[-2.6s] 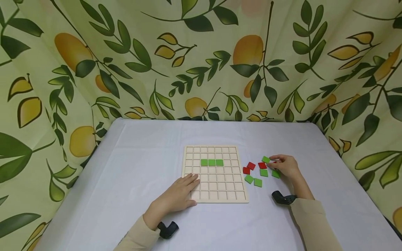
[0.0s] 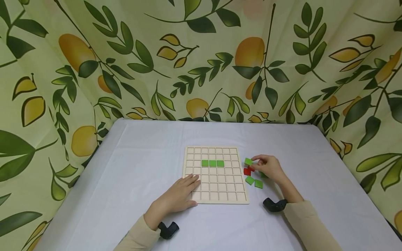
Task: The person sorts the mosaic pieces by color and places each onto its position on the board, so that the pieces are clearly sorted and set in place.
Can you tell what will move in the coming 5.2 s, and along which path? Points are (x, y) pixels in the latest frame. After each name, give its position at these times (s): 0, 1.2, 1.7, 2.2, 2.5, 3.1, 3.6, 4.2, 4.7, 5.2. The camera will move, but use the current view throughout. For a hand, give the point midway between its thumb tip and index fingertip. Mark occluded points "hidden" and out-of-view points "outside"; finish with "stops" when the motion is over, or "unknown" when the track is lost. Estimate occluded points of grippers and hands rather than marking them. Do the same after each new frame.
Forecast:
green square tile: (248, 162) (235, 164) (232, 164) (229, 164) stops
right hand: (255, 164) (240, 166) (237, 165) (235, 165) (234, 165) (233, 165) (233, 165) (237, 164) (245, 165) (253, 169)

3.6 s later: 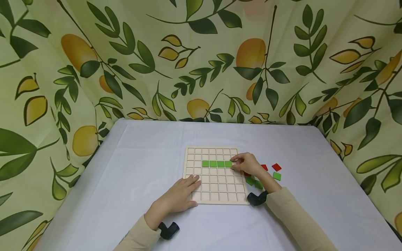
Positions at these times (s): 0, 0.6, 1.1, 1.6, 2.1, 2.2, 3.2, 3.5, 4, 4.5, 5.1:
right hand: (234, 166) (238, 164) (245, 165) (253, 169) (261, 170) (263, 170) (282, 168) stops

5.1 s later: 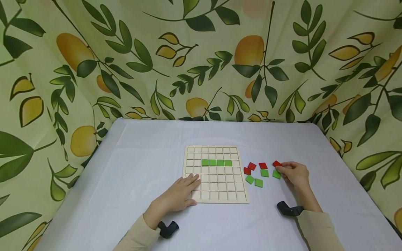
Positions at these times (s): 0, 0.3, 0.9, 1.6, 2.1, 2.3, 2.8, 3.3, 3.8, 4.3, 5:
red square tile: (276, 164) (274, 164) (265, 165) (253, 166) (245, 166) (243, 167) (236, 169) (227, 173) (217, 175) (213, 173) (207, 170)
right hand: (284, 168) (282, 167) (271, 168) (259, 169) (251, 169) (248, 170) (241, 173) (232, 177) (222, 178) (216, 176) (209, 172)

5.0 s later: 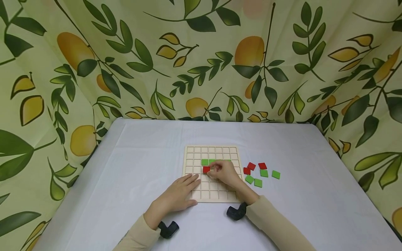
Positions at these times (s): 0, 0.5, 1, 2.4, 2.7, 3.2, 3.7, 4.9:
right hand: (209, 172) (209, 172) (208, 171) (219, 176) (229, 177) (245, 171) (259, 167) (268, 169)

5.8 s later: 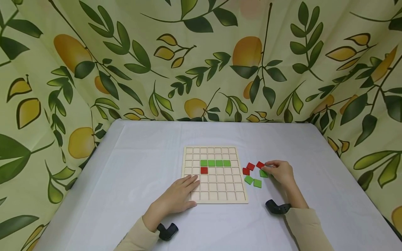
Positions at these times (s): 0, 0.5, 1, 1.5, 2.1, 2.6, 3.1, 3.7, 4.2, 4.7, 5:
red square tile: (260, 165) (260, 164) (261, 163) (256, 162) (247, 164) (238, 165) (229, 167) (220, 171) (214, 171) stops
right hand: (268, 168) (267, 167) (267, 166) (263, 165) (253, 167) (243, 168) (234, 170) (224, 173) (218, 174) stops

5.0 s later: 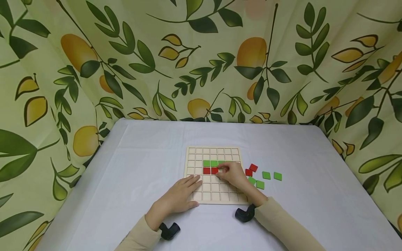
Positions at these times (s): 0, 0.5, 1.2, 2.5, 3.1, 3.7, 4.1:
right hand: (218, 173) (218, 173) (221, 174) (241, 174) (252, 170) (258, 169) (260, 170)

